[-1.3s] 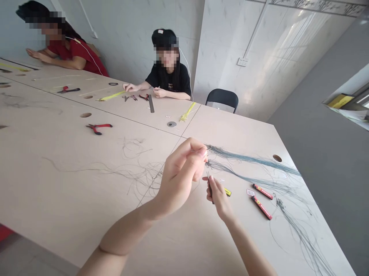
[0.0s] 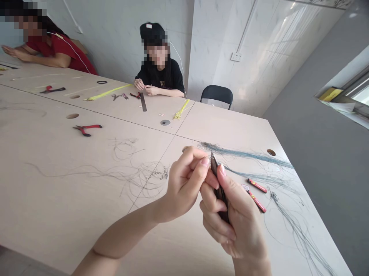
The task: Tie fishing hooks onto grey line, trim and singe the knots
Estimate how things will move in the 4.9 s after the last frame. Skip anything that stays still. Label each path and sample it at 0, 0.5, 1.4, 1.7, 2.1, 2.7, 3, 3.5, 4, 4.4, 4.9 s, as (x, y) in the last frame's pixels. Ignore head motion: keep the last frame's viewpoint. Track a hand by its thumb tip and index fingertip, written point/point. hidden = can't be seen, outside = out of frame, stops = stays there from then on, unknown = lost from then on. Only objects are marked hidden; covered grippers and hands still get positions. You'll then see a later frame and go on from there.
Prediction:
black thread snips: (219, 188) (219, 185) (242, 167) (218, 172) (200, 187) (203, 190) stops
yellow lighter: (215, 191) (215, 191) (215, 191) (215, 191) (215, 191) (217, 182) (217, 177) (224, 170) (223, 161) stops
grey fishing line with hook: (210, 158) (209, 157) (213, 160) (198, 148) (170, 127) (175, 126) (175, 126) (209, 150) stops
left hand: (206, 159)/(209, 174) (204, 157)/(207, 174) (209, 158)/(207, 173) (196, 146)/(192, 159) (172, 124)/(165, 140) (176, 130)/(171, 140) (175, 131)/(169, 140) (206, 150)/(204, 162) (211, 152)/(210, 163) stops
right hand: (218, 163)/(216, 197) (218, 163)/(215, 194) (216, 156)/(214, 164) (213, 165)/(208, 172) (196, 190)/(195, 186) (212, 181)/(209, 180) (216, 178)/(214, 176) (230, 152)/(214, 170) (218, 149)/(217, 168) (216, 149)/(217, 165) (216, 149)/(215, 164)

